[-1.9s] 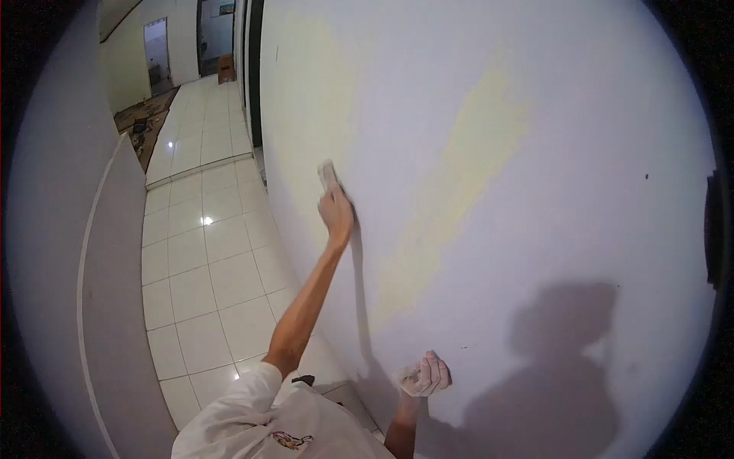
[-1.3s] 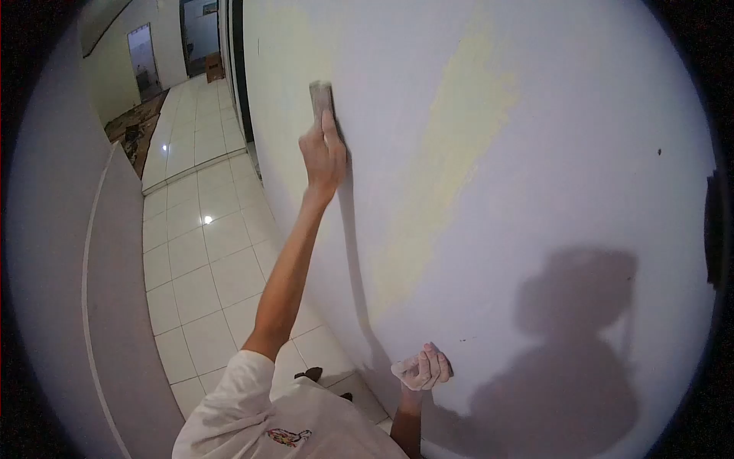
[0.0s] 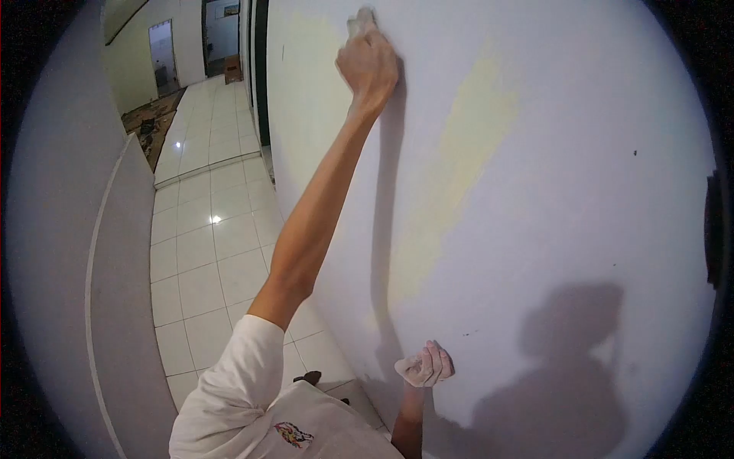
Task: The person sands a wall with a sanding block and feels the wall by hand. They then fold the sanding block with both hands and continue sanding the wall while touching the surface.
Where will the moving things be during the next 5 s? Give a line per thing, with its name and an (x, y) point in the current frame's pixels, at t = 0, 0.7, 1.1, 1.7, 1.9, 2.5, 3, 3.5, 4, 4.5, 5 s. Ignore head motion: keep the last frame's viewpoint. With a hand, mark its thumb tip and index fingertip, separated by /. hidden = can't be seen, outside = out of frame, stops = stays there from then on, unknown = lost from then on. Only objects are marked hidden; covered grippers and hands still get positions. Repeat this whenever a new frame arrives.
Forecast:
folded sandpaper block: (362, 24) (333, 209) (328, 255) (344, 93) (374, 53) (338, 241) (316, 289) (333, 309) (338, 302) (329, 289) (323, 294)
left hand: (371, 25)/(377, 59) (336, 214)/(337, 233) (330, 245)/(332, 258) (350, 96)/(360, 124) (373, 63)/(374, 95) (342, 248)/(345, 261) (304, 286)/(318, 288) (316, 305)/(333, 304) (318, 294)/(332, 289) (310, 292)/(319, 281) (311, 282)/(321, 287)
right hand: (422, 355)/(421, 350) (423, 353)/(424, 348) (424, 353)/(425, 347) (421, 354)/(422, 348) (422, 355)/(423, 349) (424, 353)/(424, 348) (389, 344)/(392, 335) (347, 334)/(358, 316) (333, 319)/(331, 314) (329, 303)/(333, 295) (318, 308)/(321, 302)

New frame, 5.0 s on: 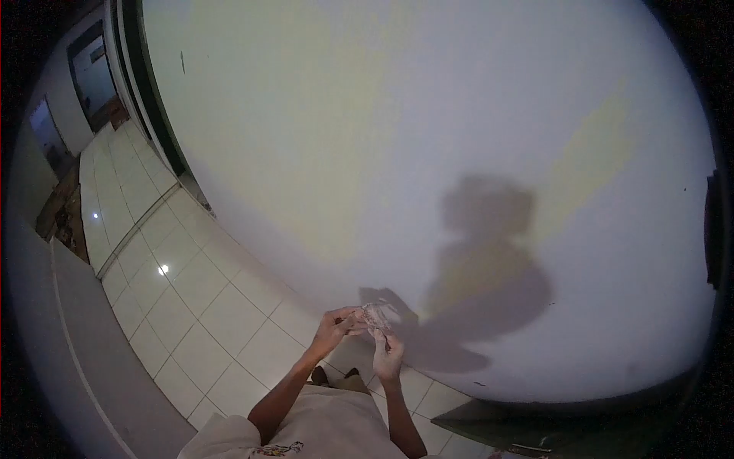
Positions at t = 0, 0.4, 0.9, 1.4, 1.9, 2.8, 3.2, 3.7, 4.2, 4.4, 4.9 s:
folded sandpaper block: (373, 317) (373, 316) (379, 312) (368, 305) (357, 295) (351, 321) (352, 329) (309, 297) (346, 248) (349, 173) (423, 47)
left hand: (360, 314)/(365, 310) (364, 311)/(368, 307) (366, 310)/(370, 309) (355, 300)/(362, 301) (344, 286)/(353, 289) (316, 302)/(329, 302) (287, 262)/(300, 263) (264, 198)/(276, 182) (273, 170)/(288, 149) (273, 167)/(287, 149) (272, 162)/(286, 149)
right hand: (377, 332)/(373, 324) (376, 331)/(373, 319) (382, 320)/(373, 315) (370, 313)/(367, 304) (355, 301)/(350, 298) (353, 332)/(354, 325) (358, 340)/(356, 329) (305, 304)/(296, 303) (331, 255)/(349, 232) (331, 185)/(356, 153) (393, 62)/(426, 25)

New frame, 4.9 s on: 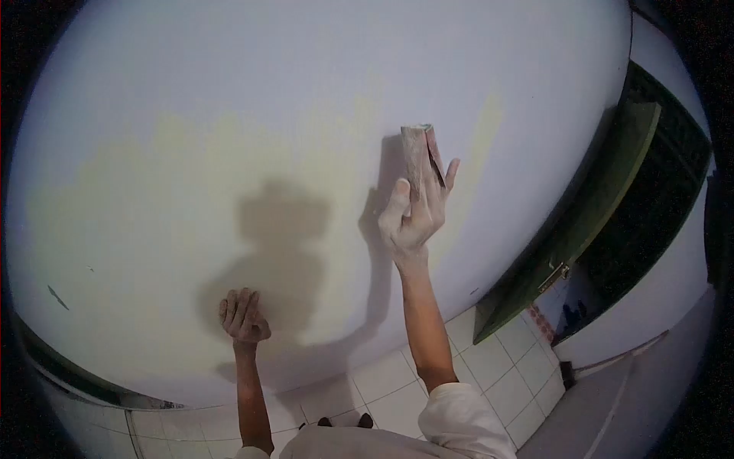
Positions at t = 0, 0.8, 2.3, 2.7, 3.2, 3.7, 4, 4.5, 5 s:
folded sandpaper block: (420, 155) (361, 302) (357, 319) (369, 289) (429, 59) (426, 352) (409, 368) (399, 378) (374, 327)
left hand: (251, 313)/(253, 292) (256, 317)/(249, 296) (253, 316)/(253, 293) (255, 315)/(256, 292) (256, 315)/(259, 293) (255, 314)/(258, 293) (262, 321)/(264, 301) (270, 329)/(274, 310) (328, 329)/(328, 309)
right hand: (399, 172)/(409, 137) (347, 311)/(355, 292) (339, 329)/(351, 311) (345, 300)/(366, 275) (387, 106)/(420, 50) (402, 151)/(410, 117) (383, 386)/(357, 396) (400, 370)/(382, 370) (376, 334)/(373, 322)

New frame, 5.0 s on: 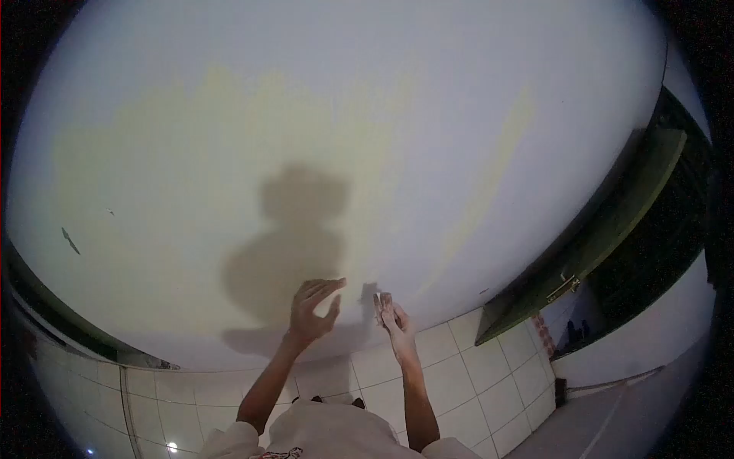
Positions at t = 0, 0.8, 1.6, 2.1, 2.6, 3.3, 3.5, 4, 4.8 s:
folded sandpaper block: (382, 305) (383, 281) (403, 277) (401, 280) (402, 285) (402, 298) (402, 299) (399, 303) (408, 308)
left hand: (337, 298)/(340, 278) (379, 274)/(383, 269) (383, 283)/(383, 280) (383, 293)/(390, 288) (388, 304)/(400, 298) (391, 284)/(387, 281) (394, 284)/(393, 281) (395, 281)/(400, 292) (397, 290)/(399, 293)
right hand: (383, 313)/(382, 301) (393, 287)/(396, 273) (384, 318)/(397, 292) (390, 325)/(401, 295) (409, 313)/(406, 300) (413, 323)/(405, 310) (414, 324)/(405, 312) (410, 327)/(409, 321) (407, 327)/(403, 315)

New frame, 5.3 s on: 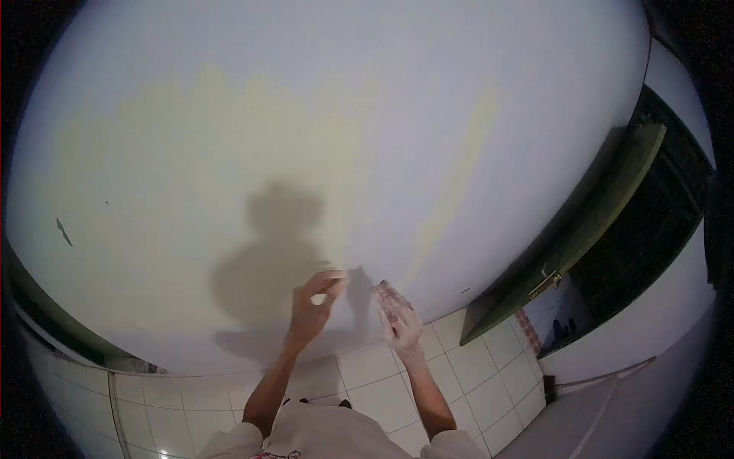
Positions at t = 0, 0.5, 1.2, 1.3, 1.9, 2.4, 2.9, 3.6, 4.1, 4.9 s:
folded sandpaper block: (389, 298) (432, 217) (389, 101) (389, 102) (371, 104) (377, 61) (364, 139) (384, 37) (380, 28) (357, 109)
left hand: (341, 284)/(341, 276) (198, 275)/(176, 253) (199, 268)/(181, 250) (201, 267)/(183, 250) (202, 267)/(184, 250) (204, 267)/(187, 250) (204, 268)/(187, 251) (204, 269)/(188, 250) (204, 273)/(191, 254) (141, 199)/(140, 158)
right hand: (381, 311)/(379, 299) (427, 231)/(427, 201) (382, 125)/(384, 89) (375, 129)/(383, 88) (353, 123)/(363, 87) (350, 84)/(363, 50) (345, 159)/(357, 121) (360, 62)/(379, 30) (356, 44)/(375, 5) (341, 123)/(354, 94)

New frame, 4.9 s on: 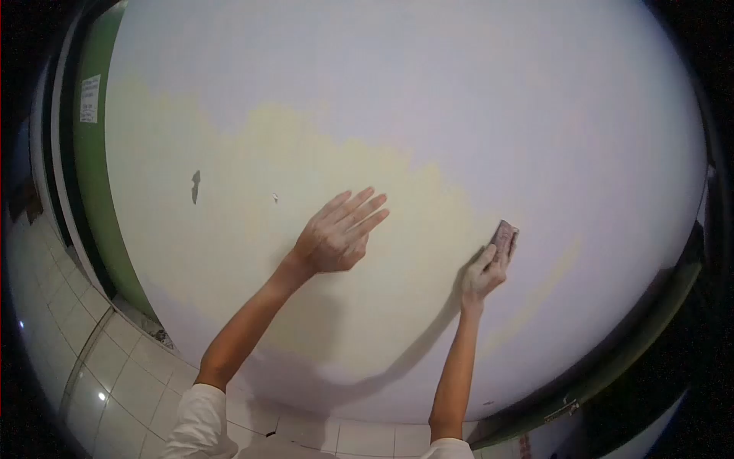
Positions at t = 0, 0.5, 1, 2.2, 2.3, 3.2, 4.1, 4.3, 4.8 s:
folded sandpaper block: (503, 241) (468, 274) (512, 220) (512, 211) (513, 215) (473, 286) (499, 236) (479, 262) (476, 268)
left hand: (359, 232)/(384, 209) (383, 234)/(407, 205) unknown
right hand: (493, 246)/(504, 230) (452, 281)/(471, 259) (498, 227)/(512, 203) (500, 219)/(512, 193) (501, 224)/(511, 198) (461, 293)/(475, 272) (487, 245)/(502, 221) (464, 271)/(478, 248) (461, 275)/(477, 253)

